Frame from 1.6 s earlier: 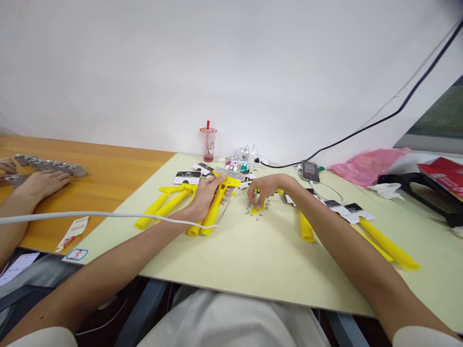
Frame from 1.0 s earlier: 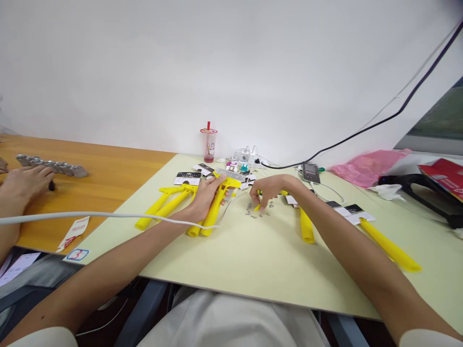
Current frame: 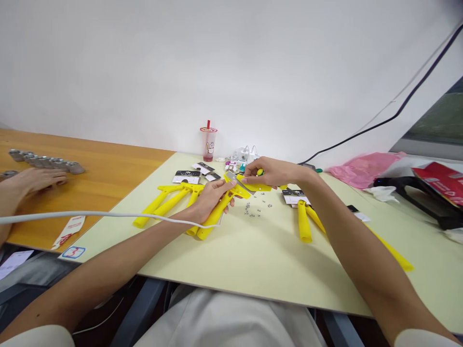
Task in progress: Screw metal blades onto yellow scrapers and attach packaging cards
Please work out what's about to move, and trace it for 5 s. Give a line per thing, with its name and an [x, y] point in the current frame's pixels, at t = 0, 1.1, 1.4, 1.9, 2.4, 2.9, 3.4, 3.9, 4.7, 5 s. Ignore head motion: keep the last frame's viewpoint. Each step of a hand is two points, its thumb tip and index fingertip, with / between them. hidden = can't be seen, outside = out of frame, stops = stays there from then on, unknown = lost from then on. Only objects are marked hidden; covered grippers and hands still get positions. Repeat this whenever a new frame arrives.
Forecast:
yellow scraper handle: [218, 209] [219, 209] [219, 209] [219, 210] [224, 212] [226, 212] [228, 212] [230, 204] [234, 200] [229, 202]
yellow clamp plate: [258, 185] [253, 188] [248, 190] [244, 188] [240, 189] [241, 188] [242, 187] [246, 184] [240, 176] [236, 176]
metal scraper blade: [239, 183] [237, 186] [231, 179] [229, 178] hidden hidden hidden [255, 182] [244, 171] hidden
green and yellow screwdriver: [271, 179] [268, 181] [267, 179] [262, 179] [260, 180] [261, 179] [262, 179] [265, 173] [272, 152] [280, 170]
left hand: [241, 181]/[237, 189] [240, 181]/[236, 190] [239, 180]/[236, 189] [235, 183]/[236, 187] [242, 185]/[241, 189] [242, 187]/[241, 188] [243, 186]/[243, 189] [245, 184]/[246, 185] [243, 177]/[242, 180] [237, 177]/[238, 180]
right hand: [241, 183]/[253, 184] [238, 184]/[253, 186] [241, 184]/[247, 187] [236, 183]/[243, 183] [233, 182]/[242, 182] [231, 182]/[244, 182] [234, 182]/[242, 182] [238, 176]/[244, 180] [265, 146]/[265, 141] [265, 170]/[276, 164]

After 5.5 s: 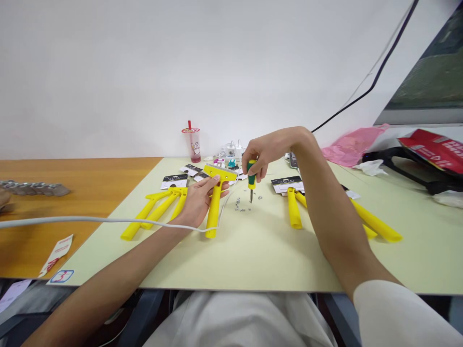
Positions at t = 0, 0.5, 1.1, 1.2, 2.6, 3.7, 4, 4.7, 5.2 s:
yellow scraper handle: [216, 201] [216, 203] [217, 207] [216, 207] [223, 219] stops
yellow clamp plate: [220, 174] [222, 175] [223, 181] [224, 181] [239, 193] stops
metal scraper blade: hidden hidden [225, 176] [226, 176] [242, 189] stops
green and yellow screwdriver: [252, 178] [249, 185] [256, 167] [256, 164] [240, 156] [242, 158] stops
left hand: [221, 176]/[223, 179] [223, 177]/[224, 179] [224, 182]/[224, 187] [225, 184]/[225, 189] [240, 193]/[235, 198] stops
right hand: [248, 182]/[249, 177] [245, 187]/[243, 181] [255, 167]/[252, 166] [257, 163]/[252, 162] [237, 156]/[240, 154] [242, 158]/[240, 157] [242, 159]/[239, 158] [247, 160]/[241, 159] [249, 164]/[243, 159]

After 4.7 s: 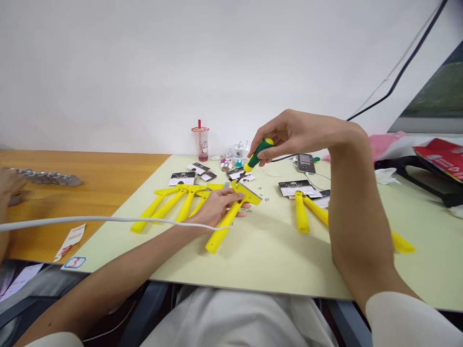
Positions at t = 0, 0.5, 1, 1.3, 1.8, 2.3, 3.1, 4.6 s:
yellow scraper handle: [229, 218] [228, 218] [230, 219] [230, 220] [231, 220] [231, 220] [229, 221] [236, 226]
yellow clamp plate: [247, 195] [247, 194] [248, 195] [250, 198] [251, 198] [251, 198] [249, 197] [256, 208]
green and yellow screwdriver: [255, 158] [255, 161] [257, 161] [256, 162] [255, 163] [255, 162] [256, 158] [279, 217]
left hand: [246, 194]/[240, 197] [245, 193]/[240, 197] [248, 196]/[244, 198] [251, 198]/[246, 199] [249, 195]/[249, 198] [243, 190]/[250, 195] [241, 189]/[249, 195] [246, 198]/[253, 202]
right hand: [260, 161]/[252, 159] [261, 165]/[254, 160] [257, 160]/[255, 158] [256, 162]/[254, 159] [255, 161]/[252, 161] [254, 163]/[253, 161] [254, 158]/[256, 154] [249, 199]/[248, 196]

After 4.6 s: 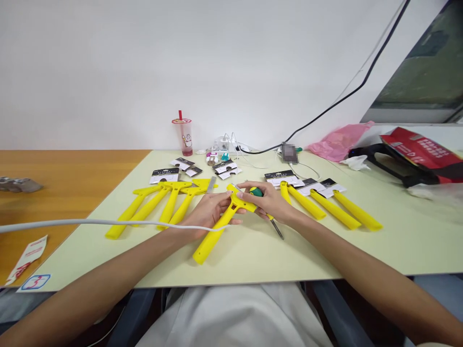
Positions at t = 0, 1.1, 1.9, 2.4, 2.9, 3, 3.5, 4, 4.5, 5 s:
yellow scraper handle: [224, 222] [222, 224] [224, 225] [223, 225] [222, 225] [222, 225] [224, 223] [220, 222] [208, 218] [213, 220]
left hand: [232, 192]/[240, 196] [233, 191]/[242, 195] [233, 193]/[240, 196] [235, 190]/[241, 196] [237, 190]/[242, 200] [236, 190]/[241, 200] [237, 192]/[239, 197] [242, 192]/[239, 195] [232, 187]/[227, 184] [240, 197]/[231, 187]
right hand: [235, 193]/[235, 190] [237, 193]/[234, 191] [237, 193]/[234, 192] [236, 193]/[234, 190] [237, 198]/[236, 191] [237, 198]/[235, 191] [238, 194]/[241, 191] [240, 192]/[247, 192] [239, 194]/[245, 191] [237, 200]/[242, 195]

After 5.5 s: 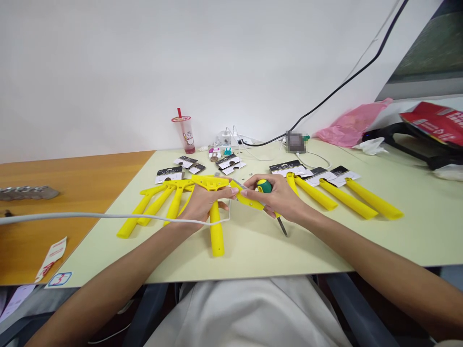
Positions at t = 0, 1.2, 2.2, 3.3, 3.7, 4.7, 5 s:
yellow clamp plate: [250, 200] [248, 201] [242, 183] [242, 179] [232, 175] [231, 181] [229, 180]
metal scraper blade: [241, 186] [242, 186] hidden hidden [216, 175] hidden hidden
green and yellow screwdriver: [273, 203] [272, 201] [239, 167] [240, 161] [237, 156] [234, 160] [234, 160]
left hand: [243, 191]/[234, 183] [240, 189]/[236, 188] [230, 179]/[224, 177] [227, 175]/[226, 176] [228, 184]/[234, 183] [234, 179]/[230, 180] [232, 178]/[227, 179]
right hand: [238, 193]/[246, 192] [239, 193]/[246, 195] [232, 183]/[235, 178] [231, 177]/[232, 173] [222, 173]/[221, 168] [222, 181]/[227, 174] [222, 177]/[228, 176]

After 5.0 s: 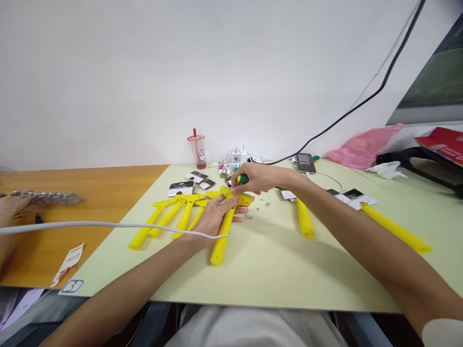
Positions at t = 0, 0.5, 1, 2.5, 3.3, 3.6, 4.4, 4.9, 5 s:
green and yellow screwdriver: [245, 179] [247, 176] [247, 174] [262, 212] [266, 203] [252, 214] [260, 212] hidden hidden
left hand: [242, 196]/[237, 197] [242, 198]/[240, 197] [242, 194]/[239, 198] [237, 202]/[232, 206] [235, 205]/[233, 208] [239, 206]/[237, 208] [237, 201]/[236, 203] [249, 214]/[239, 191] [247, 214]/[235, 184]
right hand: [233, 195]/[238, 193] [234, 195]/[237, 192] [231, 194]/[233, 188] [254, 218]/[250, 221] [254, 201]/[253, 202] [249, 212]/[243, 209] [255, 208]/[240, 203] [263, 204]/[245, 203] [263, 203]/[246, 203]

